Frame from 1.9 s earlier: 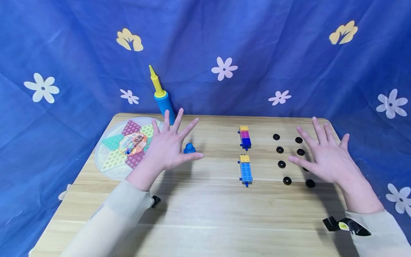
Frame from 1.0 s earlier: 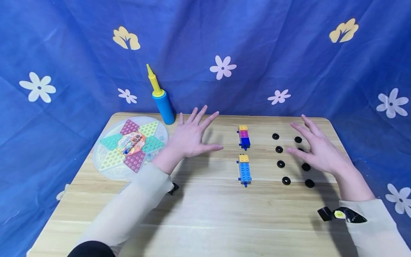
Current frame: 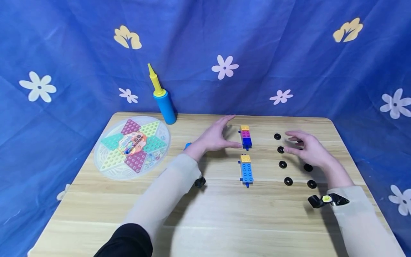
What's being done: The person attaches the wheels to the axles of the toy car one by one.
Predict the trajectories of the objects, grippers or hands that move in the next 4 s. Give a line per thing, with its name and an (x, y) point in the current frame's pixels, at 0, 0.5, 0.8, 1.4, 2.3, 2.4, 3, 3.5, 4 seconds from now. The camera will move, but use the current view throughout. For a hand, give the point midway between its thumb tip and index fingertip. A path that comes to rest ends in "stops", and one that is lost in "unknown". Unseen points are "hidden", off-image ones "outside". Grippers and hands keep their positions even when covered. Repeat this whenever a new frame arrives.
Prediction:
yellow, pink and dark blue toy block car: (246, 137) (246, 137) (246, 137) (247, 135) (240, 129) (239, 130) (235, 138) (235, 145) (236, 151)
black toy wheel: (281, 150) (281, 150) (281, 150) (281, 148) (281, 143) (279, 143) (271, 150) (265, 155) (261, 159)
left hand: (228, 129) (233, 131) (238, 133) (238, 134) (232, 128) (231, 128) (226, 137) (226, 144) (228, 151)
right hand: (275, 141) (272, 146) (272, 149) (269, 149) (267, 144) (266, 144) (258, 151) (253, 156) (251, 161)

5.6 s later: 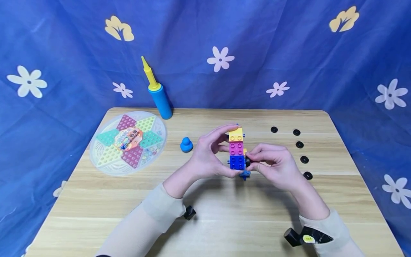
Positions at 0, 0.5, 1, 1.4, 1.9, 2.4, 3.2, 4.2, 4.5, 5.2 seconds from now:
black toy wheel: (247, 161) (246, 161) (247, 162) (247, 162) (246, 160) (246, 159) (248, 163) (244, 165) (245, 166) (240, 167)

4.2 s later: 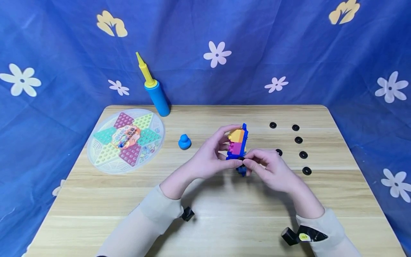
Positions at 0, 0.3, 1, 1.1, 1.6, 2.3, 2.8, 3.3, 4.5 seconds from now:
yellow, pink and dark blue toy block car: (237, 146) (237, 148) (234, 149) (232, 149) (227, 148) (229, 149) (231, 151) stops
black toy wheel: (242, 162) (243, 163) (237, 165) (236, 165) (232, 164) (233, 166) (235, 168) stops
black toy wheel: (273, 125) (273, 125) (273, 125) (273, 125) (273, 125) (268, 126) (260, 134) (248, 141) (240, 144)
left hand: (231, 145) (231, 146) (227, 142) (226, 141) (221, 141) (222, 143) (224, 145) (225, 145) (228, 146)
right hand: (234, 165) (234, 166) (241, 158) (247, 152) (263, 123) (258, 124) (249, 133) (238, 141) (229, 145)

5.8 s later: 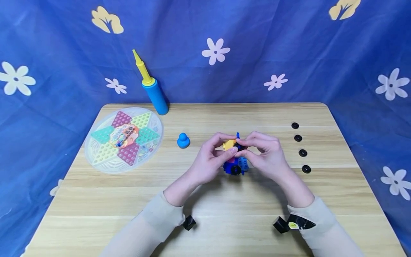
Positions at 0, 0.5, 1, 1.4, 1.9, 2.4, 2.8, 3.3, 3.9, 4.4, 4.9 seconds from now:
yellow, pink and dark blue toy block car: (231, 156) (232, 157) (233, 152) (232, 150) (233, 152) (232, 153) (234, 149) (235, 146) (232, 145) (227, 141) (224, 141)
black toy wheel: (236, 170) (235, 172) (236, 168) hidden hidden hidden hidden hidden hidden (227, 129) (227, 128)
black toy wheel: (240, 147) (242, 150) (245, 151) (245, 153) (244, 159) hidden hidden hidden hidden (238, 150) (235, 149)
left hand: (226, 145) (228, 147) (225, 147) (225, 151) (227, 153) (223, 153) (221, 146) (214, 137) (216, 133) (212, 131) (213, 130)
right hand: (226, 150) (229, 152) (234, 153) (236, 153) (229, 154) (229, 156) (233, 154) (235, 155) (229, 159) (232, 157) (240, 151)

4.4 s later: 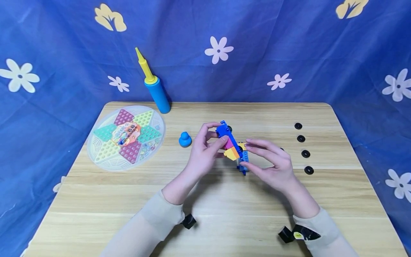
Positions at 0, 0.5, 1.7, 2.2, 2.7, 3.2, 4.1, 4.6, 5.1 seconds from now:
black toy wheel: (240, 150) (237, 149) (231, 151) (231, 151) (233, 151) (233, 152) hidden hidden hidden
black toy wheel: (301, 138) (301, 138) (301, 138) (301, 138) (297, 133) (281, 135) (233, 159) stops
left hand: (214, 131) (215, 130) (212, 135) (213, 134) (215, 134) (216, 135) (220, 134) stops
right hand: (233, 158) (242, 152) (294, 126) (290, 138) (287, 133) (270, 135) (226, 159) stops

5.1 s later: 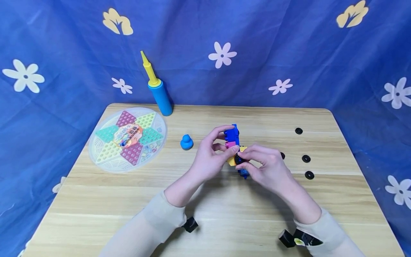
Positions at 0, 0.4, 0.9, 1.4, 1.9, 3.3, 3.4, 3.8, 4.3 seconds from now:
yellow, pink and dark blue toy block car: (233, 146) (233, 145) (234, 146) (234, 147) (230, 148) (224, 151) (224, 151) (226, 152) (229, 153)
black toy wheel: (238, 132) (237, 131) (239, 133) (237, 134) (234, 136) (230, 139) (230, 139) (232, 139) (236, 140)
black toy wheel: (240, 158) (240, 158) (242, 159) (243, 161) (237, 161) (231, 165) (231, 166) (232, 166) (235, 167)
black toy wheel: (299, 131) (299, 131) (299, 131) (299, 131) (299, 131) (299, 131) (299, 130) (292, 126) (274, 132)
left hand: (226, 138) (224, 137) (226, 138) (226, 141) (222, 139) (216, 142) (216, 142) (218, 142) (222, 143)
right hand: (227, 162) (227, 161) (229, 163) (229, 164) (244, 158) (287, 130) (287, 129) (280, 125) (261, 132)

